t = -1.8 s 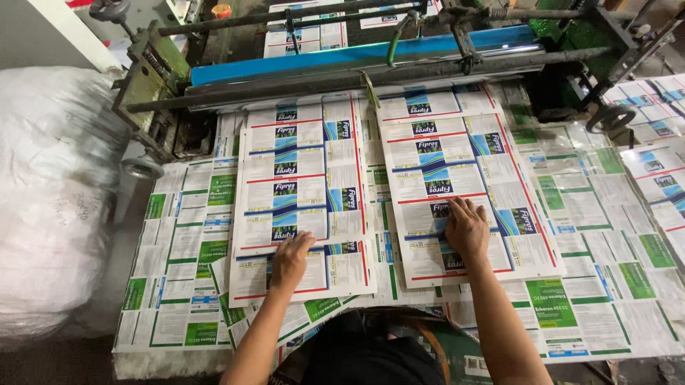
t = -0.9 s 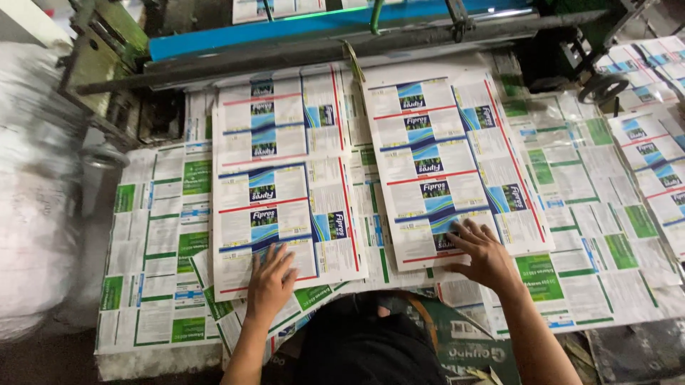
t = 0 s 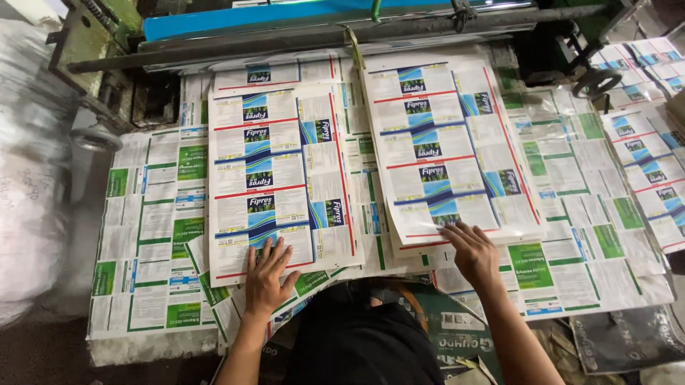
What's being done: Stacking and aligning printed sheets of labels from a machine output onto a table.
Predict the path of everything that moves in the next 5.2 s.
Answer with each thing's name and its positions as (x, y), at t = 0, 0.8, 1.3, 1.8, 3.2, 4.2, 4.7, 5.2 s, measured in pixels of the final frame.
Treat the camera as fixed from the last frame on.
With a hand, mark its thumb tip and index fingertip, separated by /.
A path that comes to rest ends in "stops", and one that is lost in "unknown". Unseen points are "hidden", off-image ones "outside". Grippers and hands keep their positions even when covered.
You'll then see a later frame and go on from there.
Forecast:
printed Fipros label sheet: (278, 182) (278, 182) (267, 171) (273, 151) (267, 91) hidden hidden hidden
printed Fipros label sheet: (446, 147) (435, 99) (434, 72) (434, 72) hidden hidden hidden hidden
printed Fipros label sheet: hidden (501, 200) (501, 200) (501, 200) (454, 146) (444, 117) (432, 100) (428, 85)
left hand: (299, 269)/(291, 247) (295, 270)/(288, 249) (265, 241)/(269, 236) (277, 239)/(287, 231) (304, 272)/(296, 252) (299, 267)/(294, 253) (300, 268)/(295, 254) (274, 241)/(279, 243)
right hand: (462, 236)/(444, 230) (439, 181)/(427, 160) (442, 174)/(442, 163) (440, 175)/(441, 164) (446, 247)/(437, 231) (441, 203)/(432, 198) (429, 172)/(418, 162) (434, 168)/(429, 158)

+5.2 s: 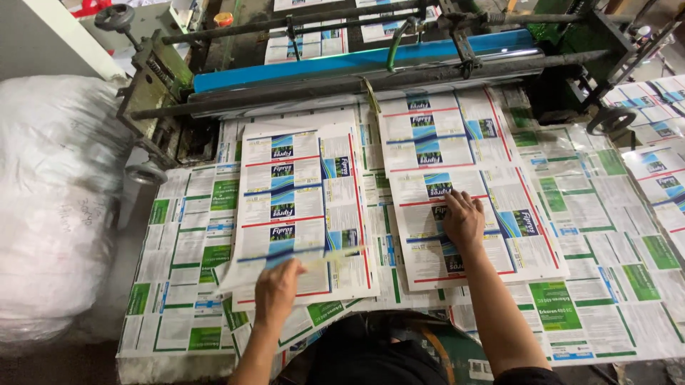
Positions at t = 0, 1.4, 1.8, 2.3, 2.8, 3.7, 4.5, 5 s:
printed Fipros label sheet: (295, 203) (294, 150) (296, 125) (296, 125) (296, 125) hidden hidden hidden
printed Fipros label sheet: hidden (300, 232) (300, 232) (300, 232) (300, 232) (300, 232) (302, 191) (298, 160)
printed Fipros label sheet: (474, 221) (474, 221) (474, 221) (449, 176) (454, 169) (448, 132) (437, 106) (437, 106)
left hand: (295, 268)/(300, 269) (315, 221)/(314, 211) (328, 290)/(317, 266) (325, 294)/(321, 274) (320, 294)/(318, 289) (317, 297)/(318, 291) (306, 273)/(316, 265) (300, 221)/(310, 214)
right hand: (451, 204)/(446, 195) (440, 281)/(447, 254) (450, 293)/(445, 256) (479, 243)/(472, 238) (463, 259)/(447, 250) (443, 211)/(438, 193) (441, 208)/(440, 196) (441, 209)/(439, 199)

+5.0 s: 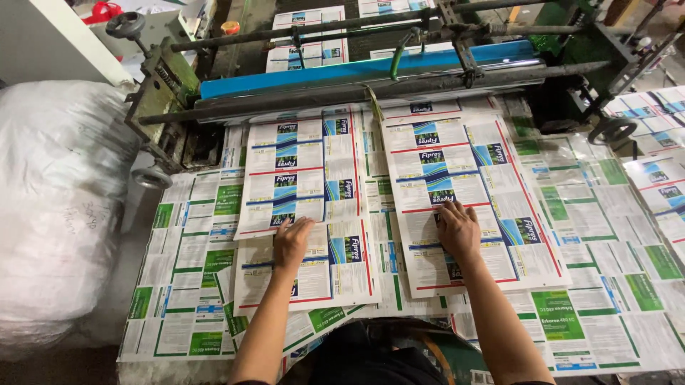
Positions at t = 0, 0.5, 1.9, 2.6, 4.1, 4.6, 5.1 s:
printed Fipros label sheet: (301, 166) (299, 150) hidden hidden hidden hidden hidden
printed Fipros label sheet: (305, 266) (305, 266) (305, 266) (310, 197) (296, 137) stops
printed Fipros label sheet: (467, 200) (467, 200) (452, 156) (447, 132) hidden hidden hidden
printed Fipros label sheet: hidden hidden (478, 228) (478, 228) (478, 228) (451, 190) (456, 190)
left hand: (302, 226)/(311, 220) (316, 282)/(317, 274) (314, 300)/(312, 294) (294, 275)/(292, 275) (314, 297)/(312, 283) (316, 308)/(313, 287) (312, 297)/(311, 286)
right hand: (442, 216)/(439, 206) (457, 289)/(452, 261) (454, 223)/(442, 214) (453, 219)/(443, 205) (452, 285)/(454, 262) (461, 282)/(453, 276) (473, 277)/(449, 271)

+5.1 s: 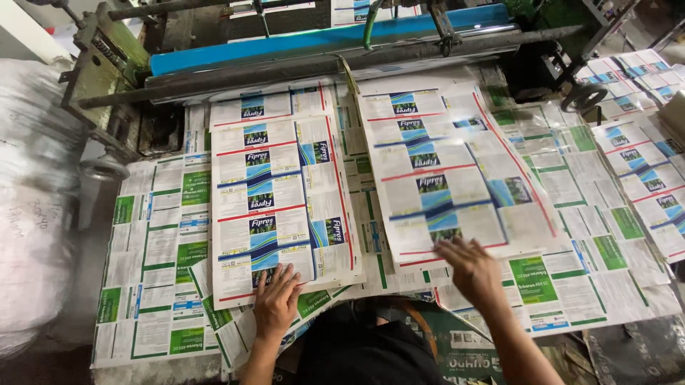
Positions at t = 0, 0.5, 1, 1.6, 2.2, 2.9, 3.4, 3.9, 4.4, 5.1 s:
printed Fipros label sheet: (279, 203) (279, 203) (279, 203) (265, 207) (270, 170) (276, 118) (276, 118) (276, 118) hidden hidden
printed Fipros label sheet: (453, 171) (441, 139) (433, 118) (414, 98) (414, 98) hidden hidden hidden hidden hidden
printed Fipros label sheet: hidden (478, 218) (478, 218) (478, 218) (478, 218) (450, 167) (453, 175) (443, 152) (436, 128) (424, 97)
left hand: (299, 285)/(297, 274) (299, 283)/(297, 273) (299, 284)/(297, 273) (290, 279)/(297, 270) (295, 234)/(305, 228) (303, 273)/(299, 260) (299, 289)/(296, 272) (294, 282)/(291, 282) (296, 286)/(291, 284) (273, 277)/(274, 276)
right hand: (460, 252)/(436, 247) (434, 222)/(421, 212) (424, 191)/(412, 174) (430, 198)/(429, 182) (444, 250)/(447, 233) (449, 254)/(443, 251) (461, 243)/(443, 240) (444, 235)/(428, 225) (419, 200)/(414, 186) (429, 199)/(418, 181)

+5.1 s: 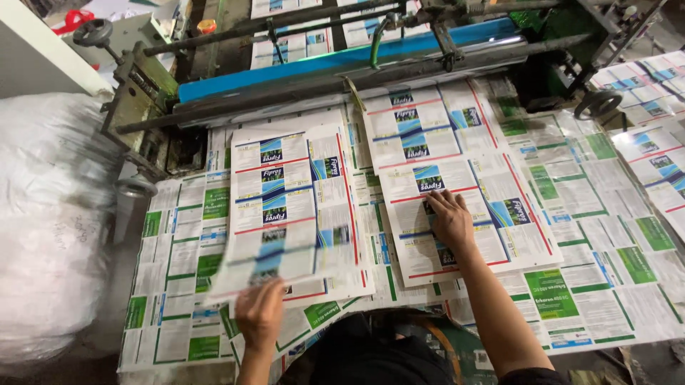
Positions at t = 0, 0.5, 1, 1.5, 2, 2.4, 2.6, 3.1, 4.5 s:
printed Fipros label sheet: (287, 212) (290, 204) (285, 171) (262, 143) (262, 143) (262, 143) (262, 143) hidden hidden
printed Fipros label sheet: hidden hidden (287, 222) (287, 222) (287, 222) (287, 222) (287, 222) (287, 222) (278, 188)
printed Fipros label sheet: (466, 216) (466, 216) (466, 216) (466, 216) (437, 182) (437, 180) (438, 167) (437, 145) (421, 100)
left hand: (285, 287)/(286, 287) (296, 282)/(300, 275) (287, 238)/(295, 229) (311, 306)/(302, 285) (304, 298)/(301, 294) (304, 297)/(300, 297) (304, 299)/(299, 299) (303, 298)/(299, 298) (290, 261)/(297, 256)
right hand: (440, 212)/(429, 194) (437, 211)/(427, 195) (447, 259)/(445, 243) (458, 279)/(447, 262) (486, 247)/(466, 246) (465, 268)/(449, 257) (457, 250)/(443, 240) (447, 218)/(431, 203) (448, 240)/(451, 224)

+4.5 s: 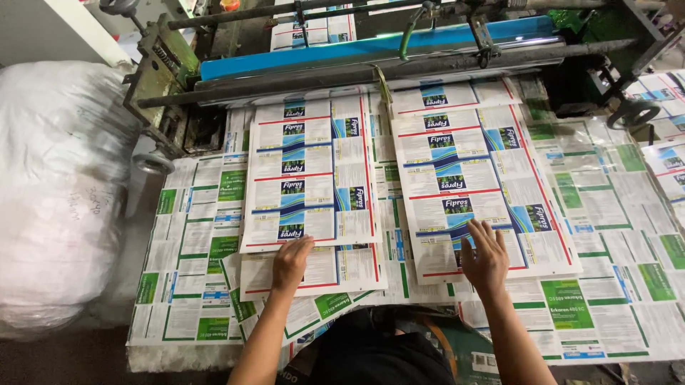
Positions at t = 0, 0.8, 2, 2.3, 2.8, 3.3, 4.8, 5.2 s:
printed Fipros label sheet: (309, 169) (321, 113) (321, 113) hidden hidden hidden hidden hidden
printed Fipros label sheet: (315, 269) (315, 269) (315, 269) (315, 269) (305, 197) (306, 168) (308, 108) (308, 108)
printed Fipros label sheet: (477, 189) (472, 178) (457, 149) (458, 135) (450, 112) (450, 112) hidden hidden
printed Fipros label sheet: hidden hidden (494, 222) (494, 222) (494, 222) (494, 222) (472, 175) (480, 154)
left hand: (303, 245)/(310, 241) (325, 291)/(318, 272) (317, 289)/(315, 276) (316, 288)/(314, 276) (299, 272)/(305, 268) (297, 246)/(307, 239) (318, 288)/(316, 275) (313, 283)/(310, 283)
right hand: (465, 238)/(469, 223) (465, 268)/(456, 263) (452, 221)/(440, 209) (445, 211)/(441, 189) (461, 224)/(459, 206) (467, 262)/(468, 246) (475, 271)/(459, 261) (467, 238)/(458, 227)

